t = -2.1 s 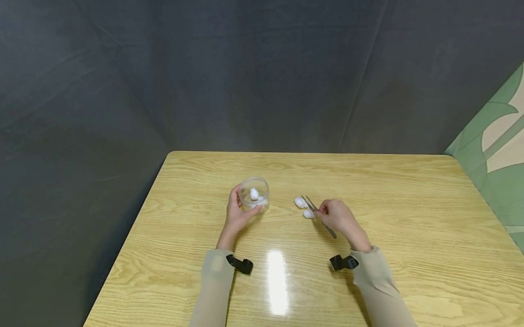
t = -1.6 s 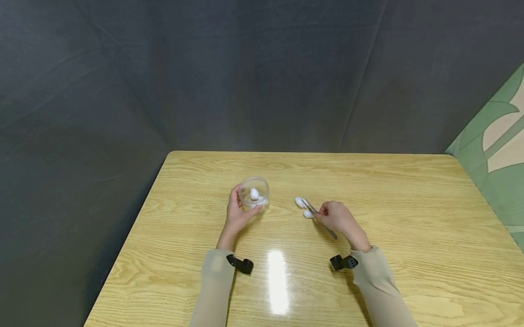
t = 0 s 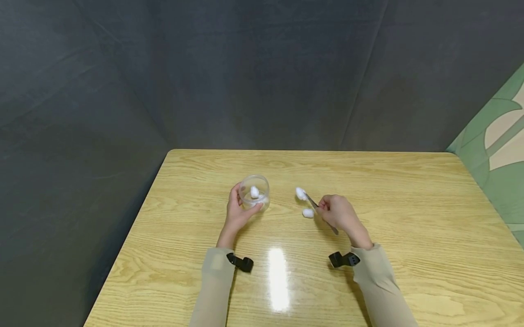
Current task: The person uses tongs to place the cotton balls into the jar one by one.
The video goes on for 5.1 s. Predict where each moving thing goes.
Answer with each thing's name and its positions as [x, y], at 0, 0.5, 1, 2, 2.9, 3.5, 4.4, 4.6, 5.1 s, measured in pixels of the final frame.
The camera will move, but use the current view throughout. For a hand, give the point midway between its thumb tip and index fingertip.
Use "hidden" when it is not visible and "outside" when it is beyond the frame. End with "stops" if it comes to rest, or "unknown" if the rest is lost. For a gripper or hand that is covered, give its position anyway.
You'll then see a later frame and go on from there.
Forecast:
metal tongs: [321, 213] [313, 208] [304, 204] [284, 205] [289, 206] [301, 209] [321, 214] [326, 216] [329, 224]
white cotton ball: [301, 193] [292, 187] [283, 183] [261, 185] [246, 195] stops
right hand: [325, 210] [317, 206] [308, 203] [286, 203] [292, 207] [304, 208] [326, 213] [329, 215] [332, 223]

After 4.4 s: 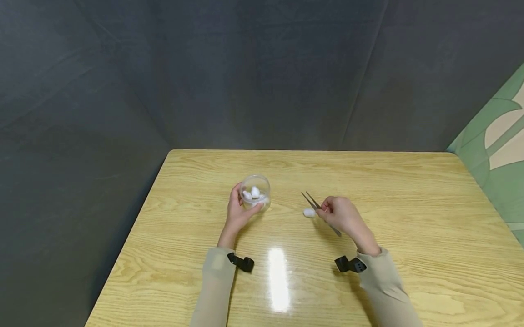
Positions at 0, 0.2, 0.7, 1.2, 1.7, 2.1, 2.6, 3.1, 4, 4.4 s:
metal tongs: [322, 213] [326, 216] [330, 224] [329, 228] [329, 228] [330, 226] [328, 218] [319, 210] [293, 205] [282, 204]
white cotton ball: [309, 213] [309, 213] [309, 213] [309, 213] [308, 213] [309, 209] [308, 198] [298, 191] [272, 187] [262, 187]
right hand: [326, 213] [329, 215] [332, 223] [333, 228] [332, 228] [333, 224] [332, 215] [322, 208] [296, 204] [285, 203]

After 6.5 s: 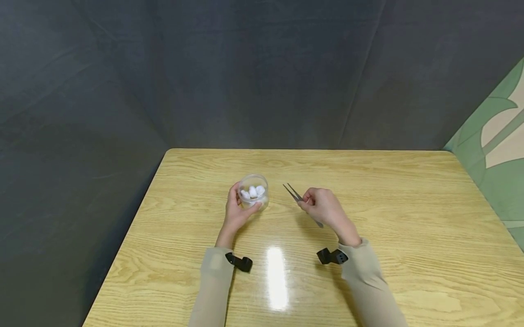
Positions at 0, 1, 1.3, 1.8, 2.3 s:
metal tongs: [304, 205] [324, 210] [329, 212] [337, 213] [338, 217]
right hand: [307, 204] [329, 209] [334, 210] [343, 213] [344, 218]

